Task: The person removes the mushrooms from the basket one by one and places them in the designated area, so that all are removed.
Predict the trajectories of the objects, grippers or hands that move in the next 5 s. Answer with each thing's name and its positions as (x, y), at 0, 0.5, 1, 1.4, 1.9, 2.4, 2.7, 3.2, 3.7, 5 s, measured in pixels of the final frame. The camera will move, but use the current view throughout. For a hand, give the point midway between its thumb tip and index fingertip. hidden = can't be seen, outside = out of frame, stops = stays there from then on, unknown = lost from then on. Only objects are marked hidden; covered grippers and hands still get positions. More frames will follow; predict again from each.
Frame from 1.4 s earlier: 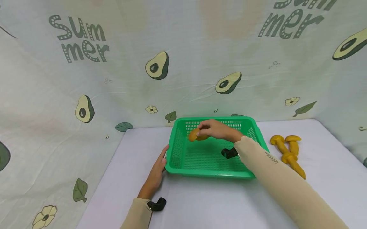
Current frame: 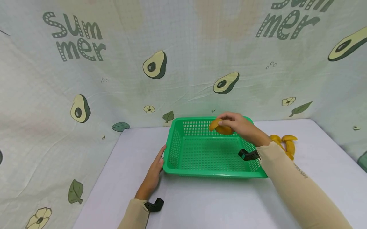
yellow-brown mushroom: (221, 128) (233, 127) (246, 127) (256, 129) (267, 135) (275, 140) (281, 145) (295, 147) (306, 153) (304, 157)
right hand: (219, 122) (231, 118) (245, 117) (256, 120) (267, 126) (276, 131) (284, 136) (297, 139) (310, 143) (312, 150)

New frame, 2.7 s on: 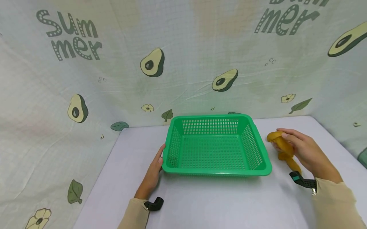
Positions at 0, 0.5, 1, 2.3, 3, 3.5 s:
yellow-brown mushroom: (281, 142) (294, 145) (306, 150) (304, 155) stops
right hand: (284, 133) (297, 136) (309, 140) (312, 147) (315, 149) (316, 150)

